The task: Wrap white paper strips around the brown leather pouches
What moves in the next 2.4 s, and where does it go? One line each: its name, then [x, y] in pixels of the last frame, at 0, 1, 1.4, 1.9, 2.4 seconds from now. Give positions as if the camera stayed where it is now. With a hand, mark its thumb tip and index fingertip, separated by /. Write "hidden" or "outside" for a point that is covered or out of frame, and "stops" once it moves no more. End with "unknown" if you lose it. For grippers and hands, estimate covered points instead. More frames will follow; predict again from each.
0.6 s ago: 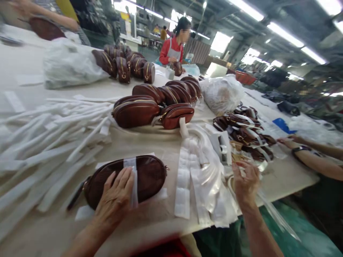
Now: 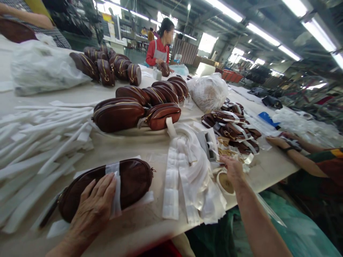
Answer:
brown leather pouch: [106, 188] [97, 194] [91, 195] [89, 193] [83, 198]
white paper strip: [115, 185] [97, 190] [89, 191] [94, 188] [85, 193]
small piece of clear tape: hidden hidden [105, 170] [113, 169] hidden
left hand: [107, 197]/[117, 181] [112, 196]/[117, 179] [114, 195]/[117, 179] [115, 195]/[116, 179] [110, 198]/[115, 188]

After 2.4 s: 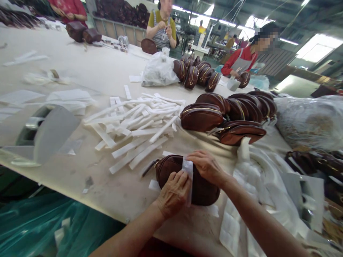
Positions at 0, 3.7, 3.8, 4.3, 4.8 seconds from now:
brown leather pouch: [188, 180] [193, 187] stops
brown hang tag with string: hidden outside outside [279, 190] [261, 189]
left hand: [189, 187]/[191, 180] [207, 191]/[214, 188] [220, 195]/[227, 191] [236, 226]/[239, 200] [231, 216]/[227, 208]
right hand: [192, 162]/[185, 161] outside outside [301, 204]/[285, 199] [269, 195]/[260, 191]

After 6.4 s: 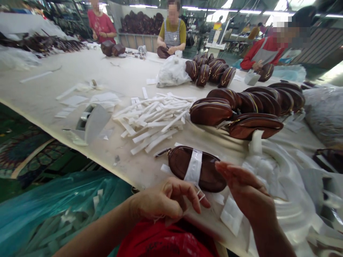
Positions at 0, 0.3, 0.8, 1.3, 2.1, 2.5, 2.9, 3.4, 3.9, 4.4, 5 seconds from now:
brown hang tag with string: hidden hidden hidden hidden hidden [167, 171] [185, 158] [187, 155] [187, 152] stops
left hand: [178, 218]/[198, 213] [173, 214]/[193, 208] [173, 188]/[173, 184] [176, 189]/[177, 191] [164, 172]/[166, 176] [162, 159]/[165, 162] [167, 154]/[172, 151] [166, 152]/[167, 143] [165, 154]/[169, 151] [167, 154]/[169, 152] [162, 153]/[166, 151]
right hand: [226, 185]/[224, 169] [192, 197]/[180, 188] [188, 192]/[188, 200] [183, 184]/[183, 191] [162, 172]/[162, 174] [164, 162]/[167, 170] [173, 143]/[175, 148] [170, 143]/[175, 149] [170, 146]/[174, 151] [170, 146]/[173, 150] [169, 147]/[171, 150]

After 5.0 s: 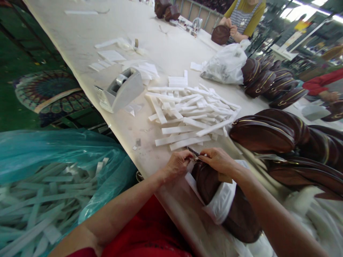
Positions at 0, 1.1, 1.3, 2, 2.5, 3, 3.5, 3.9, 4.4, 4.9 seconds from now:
brown hang tag with string: [225, 177] hidden hidden hidden hidden [220, 177] [216, 172] [212, 169] [208, 166] [208, 162]
left hand: [190, 160]/[195, 160] [181, 152]/[185, 151] [184, 156]/[190, 151] [193, 157]/[197, 155] [194, 161]/[195, 163] [193, 159]/[190, 158] [190, 155]/[189, 155] [191, 156]/[188, 154] [187, 159]/[189, 159] [187, 147]/[185, 151]
right hand: [200, 157]/[200, 160] [195, 159]/[191, 160] [197, 158]/[192, 160] [199, 158]/[196, 161] [199, 158]/[195, 161] [204, 160]/[199, 160] [205, 160]/[203, 161] [207, 165]/[204, 156] [208, 166]/[207, 161] [208, 158]/[210, 162]

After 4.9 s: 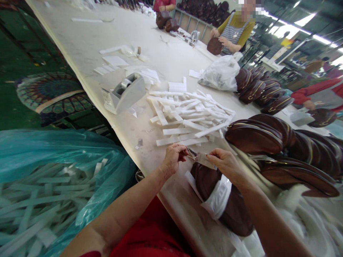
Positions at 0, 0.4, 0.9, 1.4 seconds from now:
brown hang tag with string: [207, 161] [208, 158] [203, 154] [204, 154]
left hand: [187, 147]/[185, 150] [186, 147]/[184, 150] [202, 159]/[203, 148] [204, 164]/[207, 148]
right hand: [207, 156]/[209, 161] [208, 154]/[209, 157] [204, 151]/[206, 152] [204, 154]/[203, 147]

